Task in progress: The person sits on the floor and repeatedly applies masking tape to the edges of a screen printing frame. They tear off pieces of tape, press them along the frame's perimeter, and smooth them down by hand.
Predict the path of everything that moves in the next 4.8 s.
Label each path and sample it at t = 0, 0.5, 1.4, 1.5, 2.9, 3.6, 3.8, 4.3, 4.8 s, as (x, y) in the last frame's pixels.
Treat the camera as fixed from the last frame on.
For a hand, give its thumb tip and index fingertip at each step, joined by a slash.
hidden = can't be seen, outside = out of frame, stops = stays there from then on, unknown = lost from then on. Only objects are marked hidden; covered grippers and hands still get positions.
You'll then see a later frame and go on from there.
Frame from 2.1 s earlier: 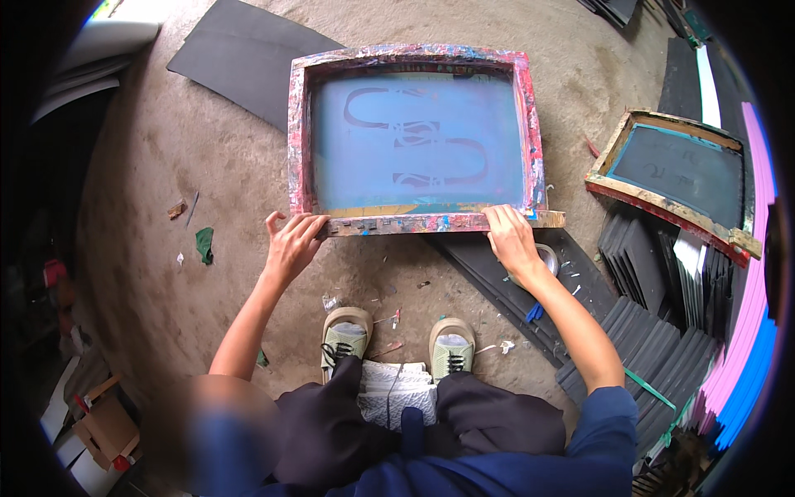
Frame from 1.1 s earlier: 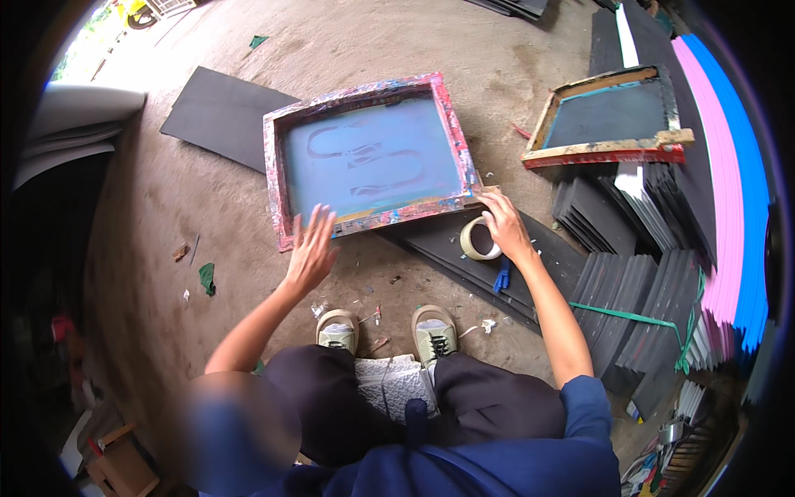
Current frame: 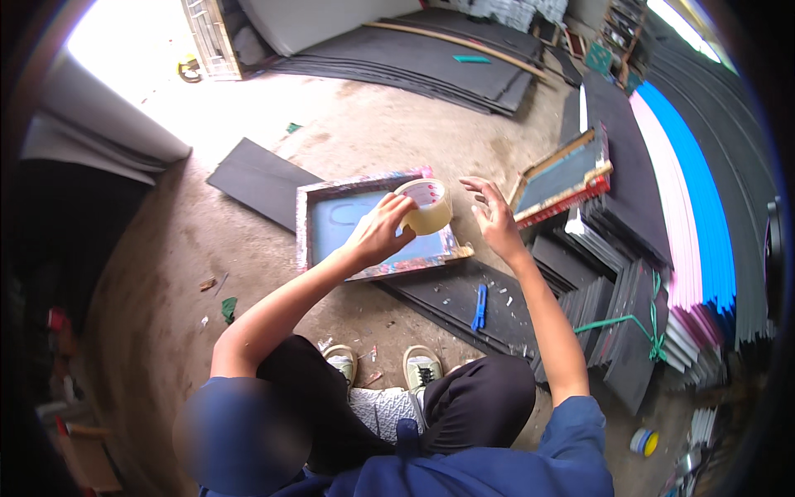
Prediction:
roll of clear tape: (424, 206) (358, 219) (338, 234) (342, 241) (264, 279) (275, 279) (280, 280) (282, 287) (291, 292)
strip of clear tape: hidden hidden hidden hidden (362, 272) (364, 280) (367, 280) (371, 286) (369, 278)
left hand: (410, 230)/(411, 211) (330, 225)/(339, 203) (323, 236)/(326, 221) (331, 241)/(333, 227) (281, 270)/(260, 276) (285, 276)/(266, 280) (289, 277)/(270, 281) (300, 284)/(285, 284) (311, 287)/(302, 288)
right hand: (476, 208)/(464, 182) (403, 200)/(386, 188) (379, 213)/(379, 215) (382, 214)/(383, 216) (456, 243)/(460, 242) (449, 267)/(467, 262) (451, 268)/(469, 263) (455, 269)/(472, 263) (456, 274)/(472, 267)

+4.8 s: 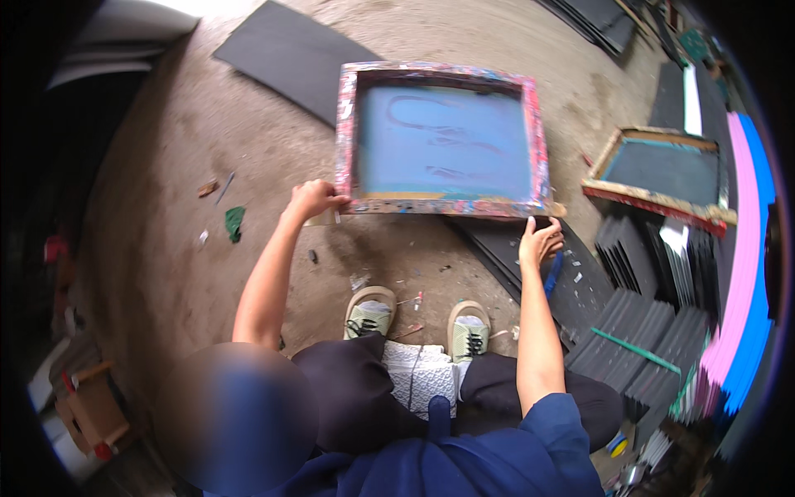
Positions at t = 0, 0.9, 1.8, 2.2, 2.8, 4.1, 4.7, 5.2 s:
roll of clear tape: (322, 212) (318, 206) (335, 214) (333, 210) (339, 185) (537, 255) stops
blue utility knife: (553, 273) (514, 206) (365, 263) (387, 193) (438, 196) (544, 283) stops
strip of clear tape: (435, 209) (437, 203) (442, 206) (442, 206) (442, 206) (485, 201) (497, 202) (479, 186)
left hand: (348, 201)/(334, 199) (340, 195)/(331, 194) (355, 201)/(345, 199) (346, 199)/(330, 200) (338, 203)/(327, 185) (453, 203)/(457, 184) (454, 205)/(449, 195) (410, 187)/(400, 183)
right hand: (532, 222)/(553, 221) (494, 208)/(503, 202) (359, 245)/(370, 245) (378, 202)/(396, 195) (430, 181)/(440, 172) (522, 205)/(522, 198) (538, 193)/(541, 191) (565, 174)/(571, 166)

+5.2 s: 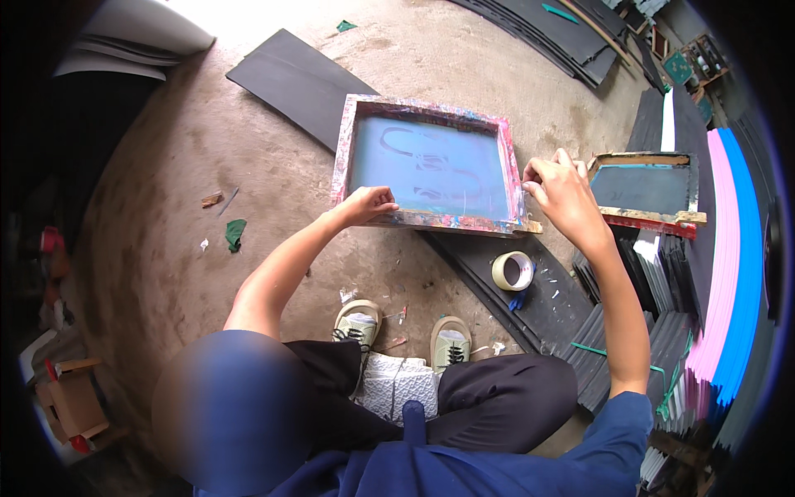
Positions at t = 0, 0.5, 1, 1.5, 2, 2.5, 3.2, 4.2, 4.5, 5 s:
strip of clear tape: (457, 201) (454, 197) (446, 210) (479, 180) (471, 177) (472, 176) (452, 177) (455, 170) (461, 169) (431, 167)
left hand: (399, 207)/(390, 204) (381, 194)/(379, 189) (377, 200)/(382, 187) (358, 187)/(355, 181) (319, 158)/(317, 155) (314, 160)/(311, 163) (298, 156)/(298, 163) (310, 157)/(305, 149) (315, 156)/(325, 157) (291, 147)/(292, 156)
right hand: (529, 187)/(535, 180) (539, 187)/(548, 182) (530, 209)/(539, 196) (613, 163)/(616, 155) (592, 179)/(595, 175) (594, 183)/(598, 179) (570, 192)/(572, 188) (584, 184)/(588, 179) (592, 179)/(596, 174) (559, 182)/(563, 175)

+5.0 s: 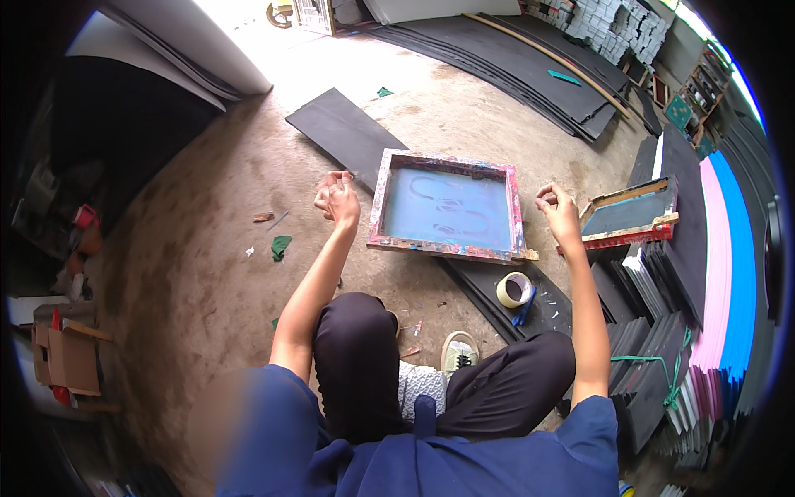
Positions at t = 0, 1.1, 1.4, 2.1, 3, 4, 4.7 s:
strip of clear tape: (445, 189) (459, 189) (454, 191) (446, 228) (440, 249) (442, 250) (448, 248)
left hand: (347, 172)/(346, 179) (364, 185)/(366, 184) (358, 180)/(357, 181) (376, 208)/(367, 215) (382, 233)/(376, 229) (375, 248)/(376, 230) (386, 256)/(399, 240)
right hand: (540, 202)/(543, 197) (554, 193)/(558, 189) (551, 194)/(552, 194) (522, 236)/(524, 237) (512, 254)/(513, 249) (514, 252)/(511, 252) (507, 260)/(501, 257)

